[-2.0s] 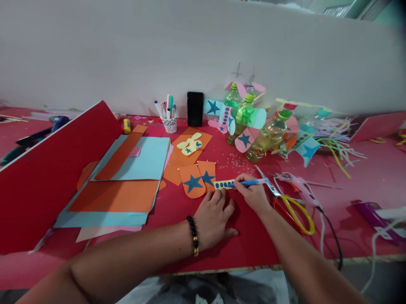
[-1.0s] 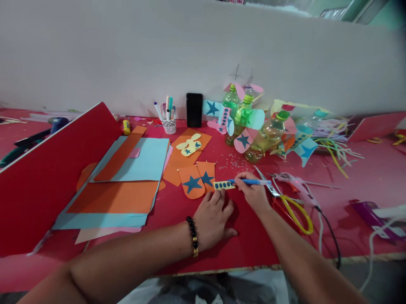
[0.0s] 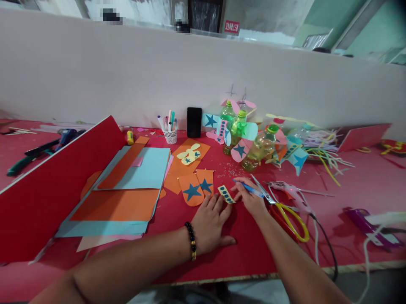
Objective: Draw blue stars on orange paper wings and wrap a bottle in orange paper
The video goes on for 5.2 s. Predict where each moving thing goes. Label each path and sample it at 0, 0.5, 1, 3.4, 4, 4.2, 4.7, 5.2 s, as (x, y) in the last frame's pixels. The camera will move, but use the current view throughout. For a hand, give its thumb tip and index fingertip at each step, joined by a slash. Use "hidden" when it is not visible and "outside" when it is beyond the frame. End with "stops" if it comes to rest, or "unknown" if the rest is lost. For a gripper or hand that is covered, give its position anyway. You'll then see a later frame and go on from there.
blue marker pen: (251, 189) (247, 189) (244, 192) (237, 193) stops
orange paper wing with blue star: (191, 190) (191, 190) (191, 190) (188, 199) (182, 228) (181, 232) (169, 234) (162, 238)
left hand: (237, 244)/(232, 206) (237, 245)/(231, 219) (225, 269)/(226, 236) (202, 238)/(201, 213) (180, 268)/(188, 239) (178, 269)/(186, 243) (178, 272)/(184, 247) (177, 270)/(183, 246)

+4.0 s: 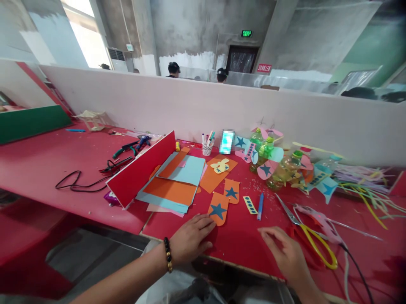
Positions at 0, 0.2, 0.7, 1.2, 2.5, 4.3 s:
orange paper wing with blue star: (218, 209) (218, 211) (212, 207) (210, 206) (210, 206) (221, 187)
left hand: (210, 244)/(218, 225) (209, 244)/(216, 227) (210, 245)/(215, 229) (209, 243)/(215, 228) (208, 239)/(213, 222) (254, 224)/(251, 204)
right hand: (264, 234)/(260, 232) (244, 197)/(242, 195) (215, 176)/(221, 168) (209, 184)/(217, 181) (238, 190)/(233, 180) unknown

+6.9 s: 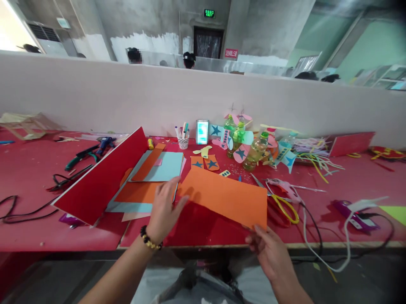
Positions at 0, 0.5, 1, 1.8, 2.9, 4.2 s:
orange paper sheet: (225, 198) (194, 190) (196, 194) (199, 201) (198, 189) (200, 191)
yellowish plastic bottle with green cap: (256, 153) (256, 153) (255, 152) (208, 187) (201, 195) (201, 191)
left hand: (189, 197)/(184, 180) (195, 207)/(211, 206) unknown
right hand: (253, 224)/(254, 223) (225, 212)/(219, 218) (257, 139)/(257, 132) (234, 192)/(235, 188) (219, 204)/(217, 205) (218, 193)/(213, 190)

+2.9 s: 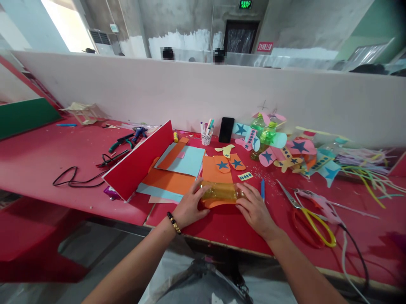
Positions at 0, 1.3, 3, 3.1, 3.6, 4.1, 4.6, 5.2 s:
orange paper wing with blue star: (222, 165) (222, 165) (244, 165) (248, 165) stops
orange paper sheet: (218, 186) (220, 189) (220, 184) (221, 184) (218, 184) (219, 180) (222, 177) (222, 178)
left hand: (207, 210)/(211, 187) (211, 192)/(211, 183) (233, 157)/(230, 154) (233, 159)/(231, 156) (224, 159)/(222, 157) (212, 161)/(211, 160) unknown
right hand: (240, 205)/(237, 205) (239, 194)/(235, 189) (233, 197)/(234, 184) stops

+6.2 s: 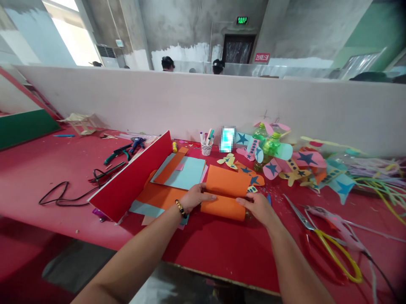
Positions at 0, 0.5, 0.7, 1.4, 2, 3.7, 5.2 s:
orange paper sheet: (225, 196) (225, 199) (224, 199) (224, 199) (225, 201) (225, 200) (223, 205)
right hand: (237, 200)/(236, 200) (238, 198)/(237, 201) (238, 198)/(237, 202) (238, 198)/(241, 206) (237, 198)/(249, 208) (239, 204)/(237, 204) (240, 205)/(236, 201)

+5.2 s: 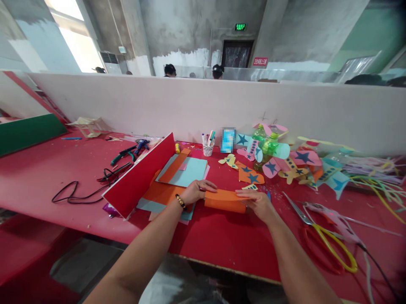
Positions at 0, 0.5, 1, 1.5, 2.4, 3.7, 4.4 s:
orange paper sheet: (225, 201) (225, 201) (226, 200) (225, 198) (224, 191) (222, 198) (222, 205)
yellowish plastic bottle with green cap: (226, 202) (227, 202) (226, 201) (226, 199) (226, 191) (223, 199) (228, 218)
left hand: (214, 198)/(216, 193) (214, 197)/(216, 191) (213, 198)/(215, 191) (213, 197)/(215, 191) (215, 184)/(216, 180) (213, 182)/(214, 184) (229, 181)/(228, 179)
right hand: (241, 200)/(237, 197) (240, 207)/(236, 196) (240, 202)/(236, 193) (242, 199)/(236, 194) (238, 194)/(235, 185) (233, 202)/(233, 194) (235, 210)/(232, 207)

